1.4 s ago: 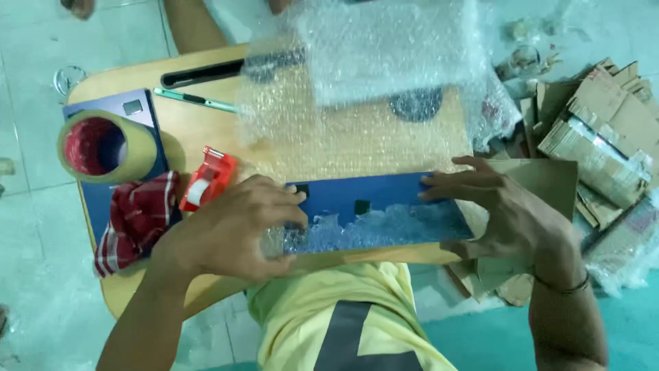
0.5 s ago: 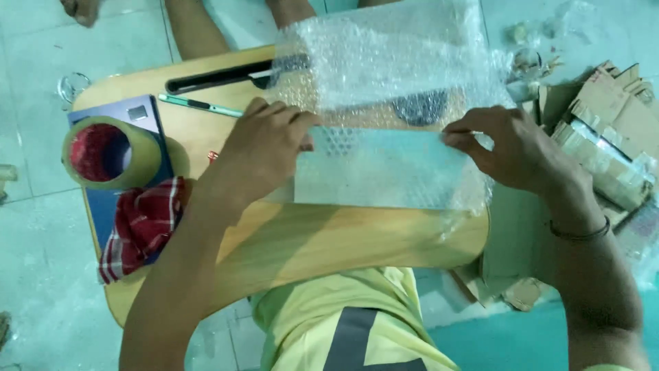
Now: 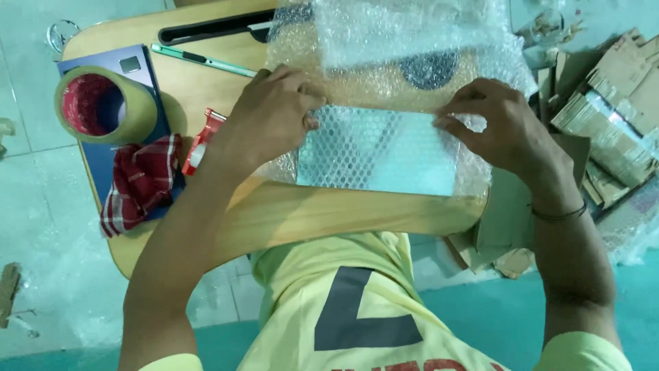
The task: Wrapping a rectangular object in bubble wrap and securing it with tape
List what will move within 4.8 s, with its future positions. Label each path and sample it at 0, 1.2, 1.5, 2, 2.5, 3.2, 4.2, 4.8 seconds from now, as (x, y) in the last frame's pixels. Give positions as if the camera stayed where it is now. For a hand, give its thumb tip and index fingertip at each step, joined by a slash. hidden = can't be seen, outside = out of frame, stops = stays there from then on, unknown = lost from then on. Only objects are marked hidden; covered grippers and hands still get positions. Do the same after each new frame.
clear bubble wrap sheet: (379, 128) (374, 137) (374, 139) (377, 148) (377, 148) (375, 153) (377, 153) (384, 150)
left hand: (313, 117)/(320, 103) (299, 126)/(344, 6) (300, 118)/(335, 5) (303, 79)/(339, 58) (305, 122)/(315, 112) (297, 166)/(320, 146) (311, 174)/(309, 165) (316, 168)/(348, 133)
right hand: (442, 127)/(442, 114) (431, 137)/(449, 59) (433, 131)/(453, 79) (428, 144)/(456, 127) (455, 162)/(461, 149) (450, 175)/(457, 161) (456, 186)/(464, 167) (349, 176)/(357, 131)

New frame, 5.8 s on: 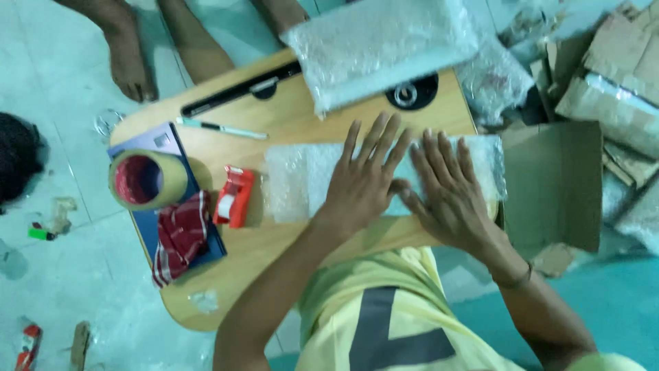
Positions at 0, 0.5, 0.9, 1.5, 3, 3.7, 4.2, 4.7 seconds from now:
flat rectangular panel, blue and white: (387, 179) (379, 178) (378, 178) (380, 178) (399, 181) (384, 167) (343, 160) (339, 156)
clear bubble wrap sheet: (385, 179) (379, 178) (378, 178) (381, 178) (400, 180) (369, 153) (334, 144) (333, 144)
left hand: (412, 180)/(410, 128) (371, 190)/(342, 133) (365, 190)/(337, 134) (366, 192)/(340, 138) (340, 190)/(281, 146) (330, 232)/(300, 149) (282, 131)/(281, 116) (275, 117)/(293, 124)
right hand: (399, 190)/(412, 142) (399, 195)/(412, 147) (401, 199)/(409, 147) (390, 176)/(400, 135) (397, 192)/(421, 150) (395, 224)/(428, 140) (353, 229)/(383, 155) (356, 190)/(365, 148)

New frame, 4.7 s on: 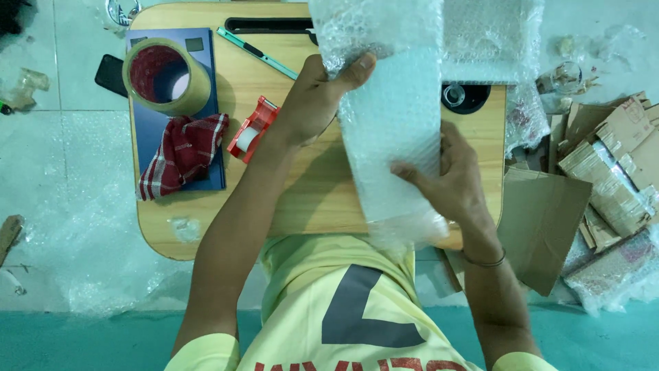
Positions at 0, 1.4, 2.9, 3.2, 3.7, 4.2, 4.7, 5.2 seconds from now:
flat rectangular panel, blue and white: (391, 132) (405, 150) (416, 146) stops
clear bubble wrap sheet: (389, 118) (408, 150) (413, 145) stops
red tape dispenser: (253, 130) (253, 130) (357, 162) (353, 169) (350, 175) (351, 179) (355, 183) (357, 183)
left hand: (370, 64)/(375, 81) (362, 165)/(355, 116) (350, 179)/(365, 158) (339, 180)/(350, 157) (337, 190)/(341, 160) (335, 190)/(340, 159) (343, 193)/(351, 175) (344, 193)/(350, 170)
right hand: (395, 170)/(415, 133) (429, 157)/(423, 137) (369, 178)/(377, 170) (377, 188)/(385, 186) (395, 193)/(393, 194) stops

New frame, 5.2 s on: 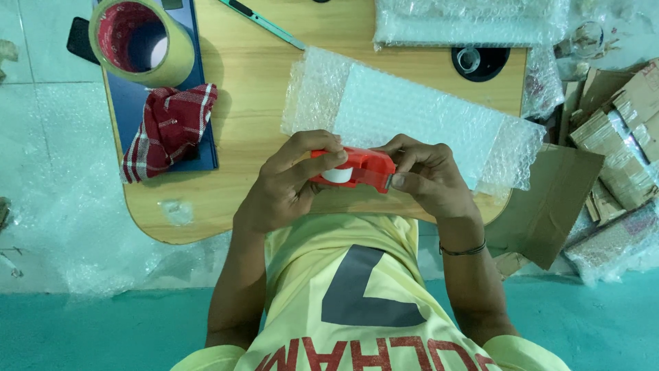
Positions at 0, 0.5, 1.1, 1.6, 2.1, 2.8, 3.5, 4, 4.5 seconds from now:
red tape dispenser: (353, 169) (352, 170) (341, 168) (252, 112) (256, 110) stops
left hand: (340, 181)/(345, 156) (339, 179)/(346, 155) (329, 179)/(328, 146) (260, 133)/(222, 99) (274, 132)/(233, 99) (364, 175)/(372, 161) (338, 195)/(331, 133) (361, 225)/(359, 158) (363, 216)/(355, 163)
right hand: (391, 178)/(395, 181) (388, 182)/(392, 185) (400, 175)/(399, 187) (388, 172)/(385, 166) (376, 175)/(405, 123) (366, 184)/(399, 138) (368, 160)/(376, 135) (368, 160)/(356, 136) (371, 159)/(356, 142)

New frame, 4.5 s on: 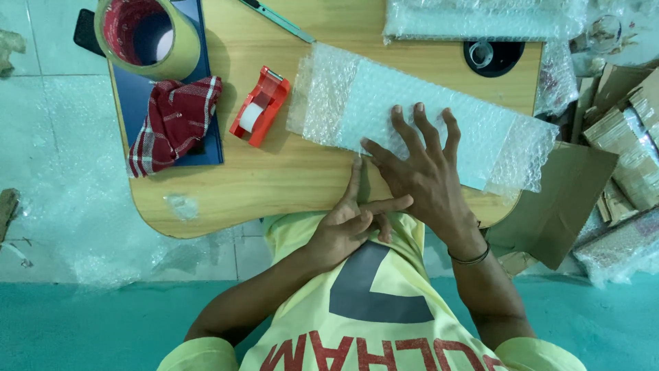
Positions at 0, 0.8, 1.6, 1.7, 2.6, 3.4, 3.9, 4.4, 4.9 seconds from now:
flat rectangular panel, blue and white: (426, 124) (431, 123) (438, 116) (440, 114) (438, 118) (433, 126) stops
clear bubble wrap sheet: (422, 122) (427, 122) (436, 115) (438, 113) (438, 118) (433, 126) stops
red tape dispenser: (259, 106) (259, 106) (259, 106) (259, 106) (259, 106) (259, 106) (264, 111) (337, 144) (378, 173)
left hand: (367, 213)/(361, 159) (355, 152)/(367, 153) (377, 139)/(375, 132) (376, 135)/(376, 125) (379, 115)/(394, 101) (302, 145)/(262, 111) (276, 131)/(244, 94) (320, 170)/(321, 145) (363, 198)/(378, 188)
right hand: (376, 156)/(362, 138) (388, 152)/(372, 131) (397, 140)/(395, 107) (400, 135)/(398, 104) (408, 143)/(404, 117) (386, 167)/(387, 129) (379, 152)/(384, 129) (374, 149)/(375, 119) (392, 187)/(393, 176)

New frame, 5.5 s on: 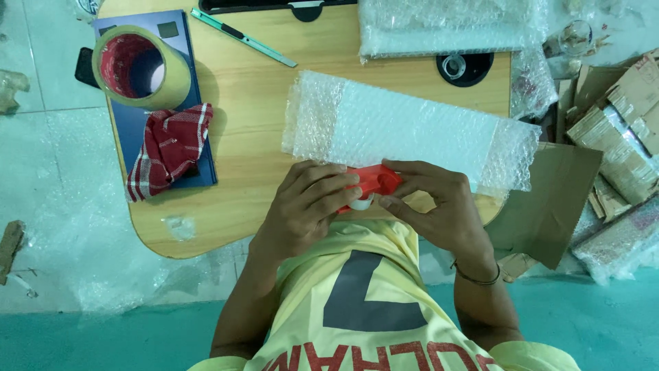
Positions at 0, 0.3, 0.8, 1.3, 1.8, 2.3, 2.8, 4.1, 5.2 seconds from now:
red tape dispenser: (369, 185) (364, 187) (356, 189) (354, 189) (359, 186) (354, 185) (355, 185) (354, 192) (252, 150)
left hand: (350, 202)/(363, 191) (348, 206)/(355, 187) (339, 202)/(341, 184) (337, 200)/(336, 180) (343, 197)/(340, 176) (337, 194)/(332, 170) (339, 196)/(331, 169) (339, 215)/(335, 189) (357, 232)/(355, 195)
right hand: (386, 195)/(393, 197) (388, 196)/(394, 199) (386, 196)/(392, 202) (387, 197)/(391, 202) (392, 191)/(395, 198) (398, 189)/(398, 197) (394, 191)/(396, 195) (416, 203)/(424, 217) (391, 227)/(383, 218)

